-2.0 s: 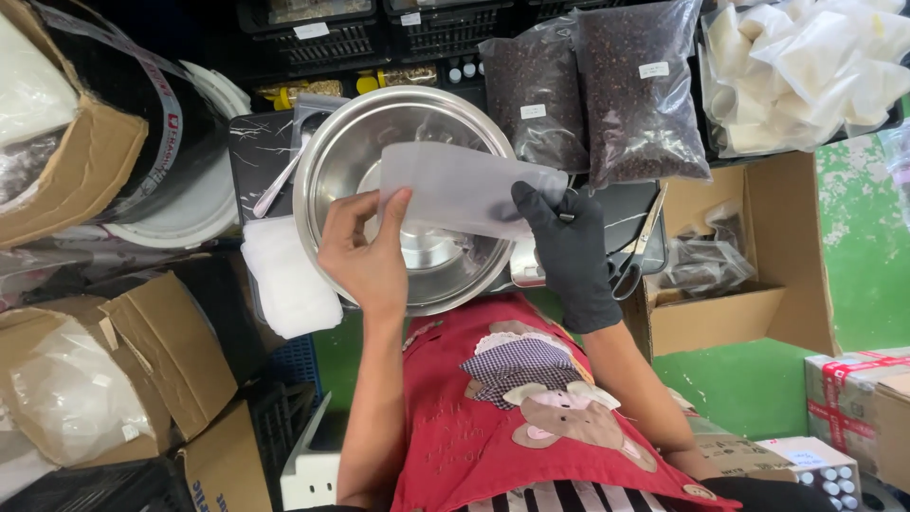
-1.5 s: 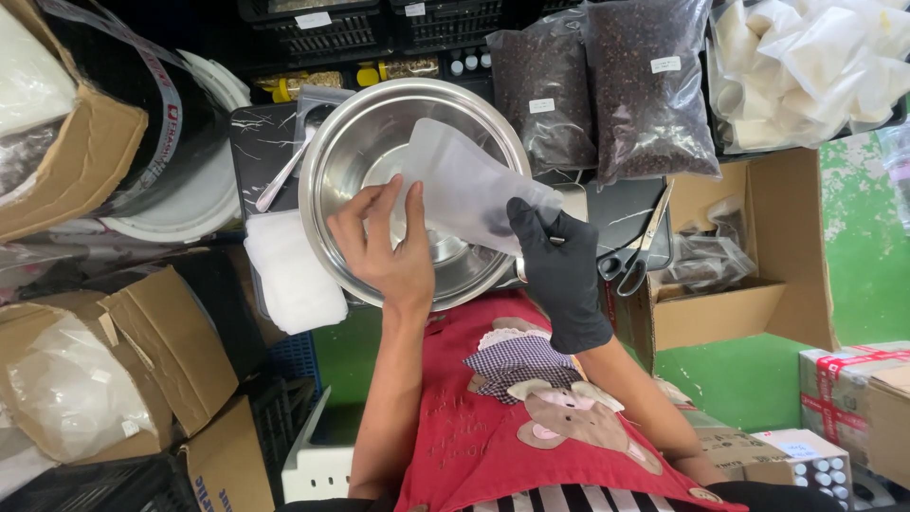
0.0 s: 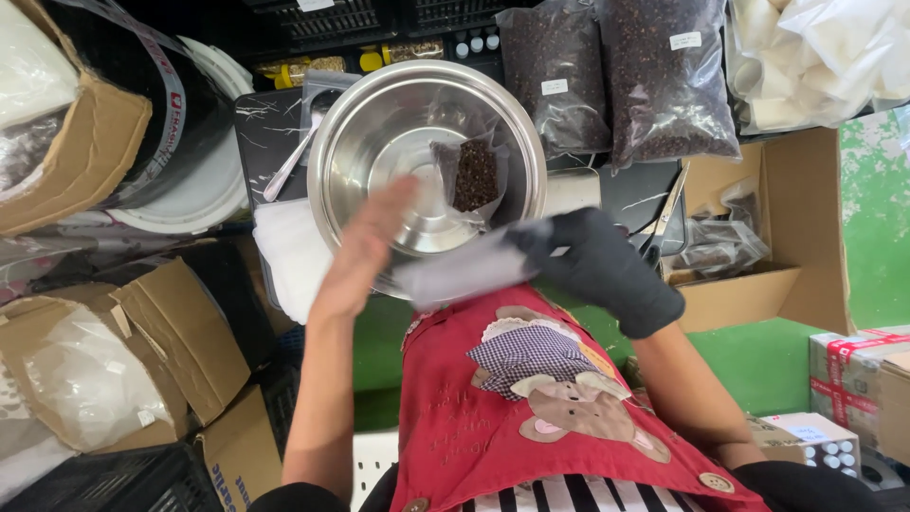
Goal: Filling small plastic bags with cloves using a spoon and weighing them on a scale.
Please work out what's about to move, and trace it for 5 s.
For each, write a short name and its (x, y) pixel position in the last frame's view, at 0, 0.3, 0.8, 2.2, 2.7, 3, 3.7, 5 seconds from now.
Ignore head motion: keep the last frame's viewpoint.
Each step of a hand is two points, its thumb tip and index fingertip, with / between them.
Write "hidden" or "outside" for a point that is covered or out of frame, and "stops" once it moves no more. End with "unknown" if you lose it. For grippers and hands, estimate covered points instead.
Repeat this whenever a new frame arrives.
small frosted plastic pouch: (466, 269) (442, 325) (432, 219) (438, 205) (385, 167) (424, 165) (412, 181) (413, 176)
metal spoon: hidden hidden (479, 144) (521, 199) (548, 186) (550, 171) (525, 159) (480, 152)
left hand: (371, 244)/(407, 178) (469, 346)/(513, 296) (452, 198)/(452, 176) (402, 167)/(426, 162) (417, 192)/(361, 125) (444, 206)/(414, 131) (452, 202)/(376, 134) (443, 202)/(377, 137)
right hand: (521, 242)/(531, 265) (479, 318)/(510, 311) (516, 166)/(500, 167) (541, 186)/(525, 189) (580, 172)/(566, 174) (595, 156)/(577, 159) (538, 180)/(535, 167) (508, 188)/(490, 174)

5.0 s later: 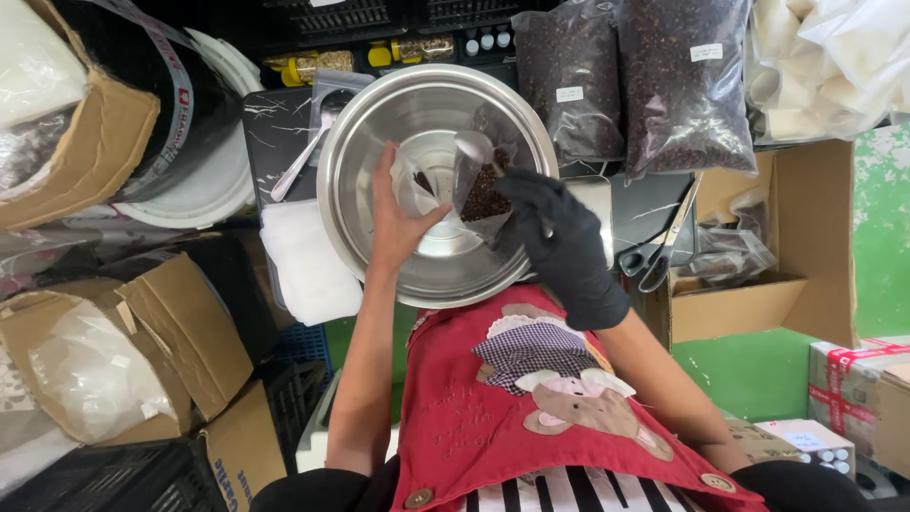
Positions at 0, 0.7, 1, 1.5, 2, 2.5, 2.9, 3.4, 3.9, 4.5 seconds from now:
small frosted plastic pouch: (424, 185) (430, 166) (430, 166) (430, 166) (430, 166) (430, 166) (421, 160) (437, 193) (441, 187) (415, 198)
metal spoon: (493, 165) (510, 177) (522, 190) (527, 212) (525, 215) (536, 211) (546, 209) (549, 202) (475, 211) (516, 186)
left hand: (451, 208)/(387, 141) (482, 197)/(447, 197) (462, 189)/(446, 186) (461, 188)/(454, 188) (473, 193)/(461, 182) (462, 198)/(369, 156) (451, 174)/(391, 122) (460, 229)/(434, 152) (465, 223)/(423, 145) (457, 220)/(386, 211)
right hand: (520, 202)/(502, 188) (524, 202)/(511, 191) (539, 204)/(527, 193) (535, 223)/(530, 213) (546, 215)/(533, 208) (570, 214)/(556, 206) (592, 212)/(578, 204) (616, 196)/(594, 198) (522, 253)/(506, 235) (530, 207)/(527, 194)

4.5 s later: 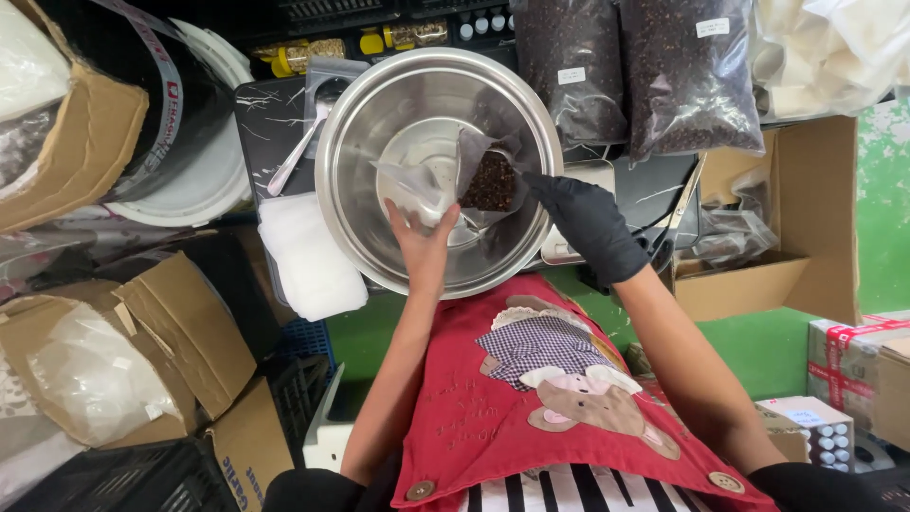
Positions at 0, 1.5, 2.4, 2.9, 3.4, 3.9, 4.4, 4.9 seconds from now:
small frosted plastic pouch: (417, 188) (414, 183) (423, 168) (448, 163) (457, 164) (424, 186) (426, 178) (426, 178)
metal spoon: (519, 172) (522, 212) (553, 183) (569, 164) (482, 198) (526, 170) (525, 198) (527, 202)
left hand: (460, 209)/(387, 202) (452, 204)/(449, 205) (471, 193)/(371, 126) (466, 193)/(426, 123) (482, 207)/(435, 120) (453, 223)/(385, 183) (482, 219)/(466, 193) (477, 221)/(460, 198)
right hand: (535, 193)/(531, 180) (547, 213)/(537, 213) (605, 163)/(581, 174) (632, 135)/(618, 151) (499, 224)/(508, 213) (550, 190)/(539, 171) (548, 196)/(538, 197) (561, 199)/(544, 196)

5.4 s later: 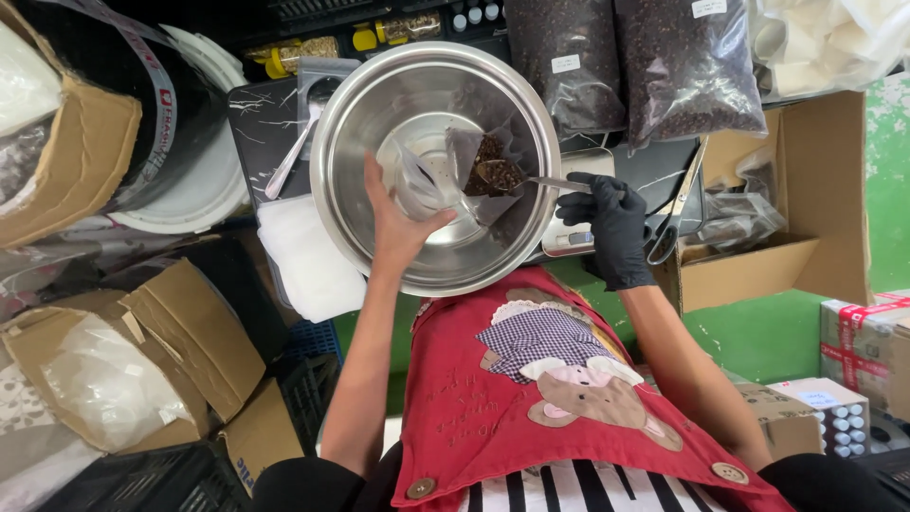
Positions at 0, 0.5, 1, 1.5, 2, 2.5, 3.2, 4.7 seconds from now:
small frosted plastic pouch: (421, 183) (445, 167) (443, 165) (427, 191) (426, 173) (420, 163) (420, 163) (422, 177)
metal spoon: (547, 181) (549, 166) (465, 190) (513, 164) (515, 165) (521, 172) (512, 200) (553, 176)
left hand: (459, 214)/(366, 151) (466, 195)/(430, 129) (467, 196)/(413, 120) (468, 204)/(386, 188) (453, 183)/(402, 173) (463, 193)/(443, 199) (477, 185)/(466, 185) (460, 229)/(377, 166)
right hand: (597, 177)/(574, 174) (611, 154)/(584, 155) (489, 234)/(483, 207) (538, 185)/(530, 174) (536, 176)/(524, 166) (538, 198)/(531, 179) (533, 211)/(522, 200) (612, 168)/(582, 168)

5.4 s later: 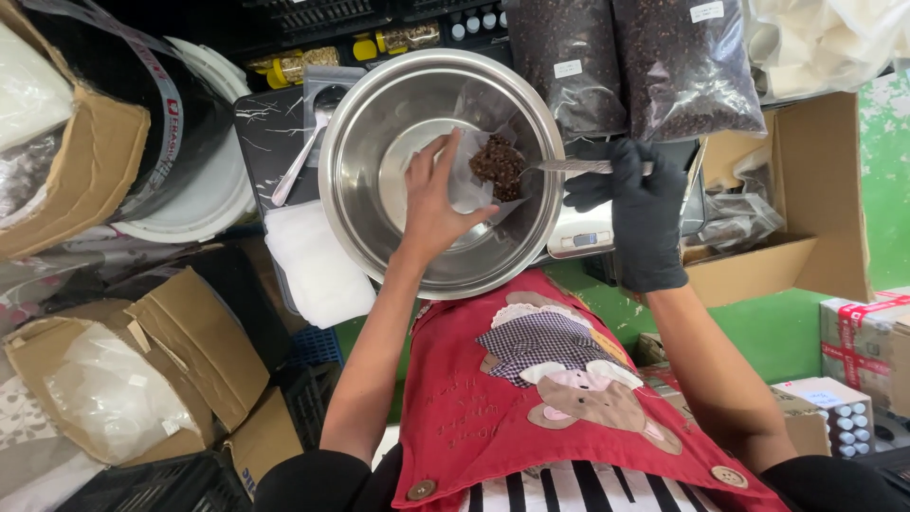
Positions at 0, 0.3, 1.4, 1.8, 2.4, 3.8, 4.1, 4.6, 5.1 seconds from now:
small frosted plastic pouch: (469, 174) (471, 174) (429, 178) (433, 174) (433, 174) (428, 172) (432, 169) (448, 166) (471, 167)
metal spoon: (562, 165) (489, 197) (561, 163) (525, 165) (525, 184) (549, 188) (555, 173) (576, 153) (499, 182)
left hand: (497, 208)/(457, 131) (497, 205)/(453, 131) (471, 190)/(377, 145) (503, 194)/(451, 200) (501, 193)/(458, 192) (446, 198)/(378, 144) (478, 179)/(381, 131) (477, 187)/(421, 129) (492, 195)/(447, 130)
right hand: (612, 149)/(594, 156) (509, 242)/(501, 219) (592, 178)/(584, 167) (545, 178)/(531, 162) (541, 207)/(538, 191) (604, 178)/(573, 177) (602, 152)/(580, 164) (651, 117)/(618, 142) (505, 196)/(513, 186)

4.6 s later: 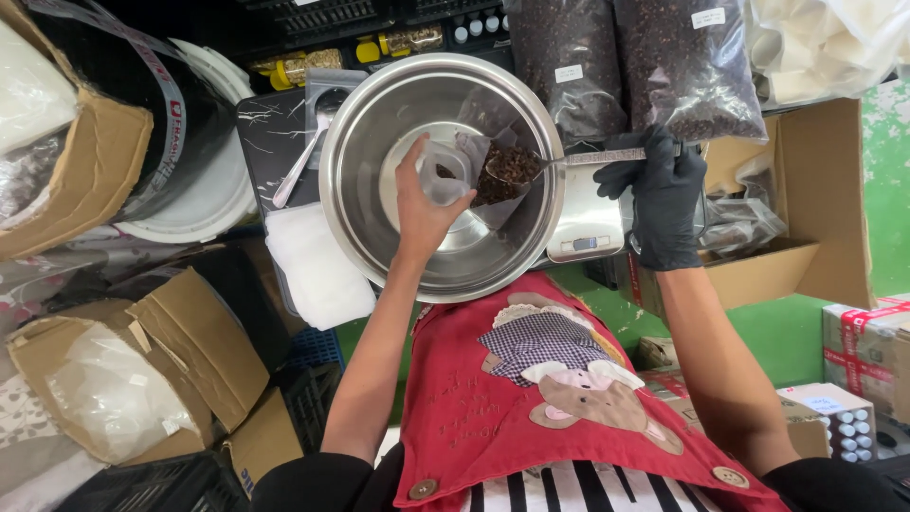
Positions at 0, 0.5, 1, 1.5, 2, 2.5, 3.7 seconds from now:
small frosted plastic pouch: (445, 171) (468, 172) (451, 174) (432, 176) (447, 180) (446, 182) (435, 188)
metal spoon: (572, 159) (495, 187) (486, 188) (546, 179) (514, 194) (497, 205) (554, 187)
left hand: (474, 192)/(419, 134) (489, 200)/(445, 135) (481, 191)/(422, 136) (465, 189)/(391, 143) (479, 195)/(417, 149) (474, 195)/(418, 152) (458, 208)/(414, 151)
right hand: (646, 125)/(614, 149) (501, 202)/(509, 192) (503, 229)/(510, 216) (580, 164)/(558, 172) (533, 204)/(519, 193) (501, 234)/(494, 203) (618, 180)/(589, 183)

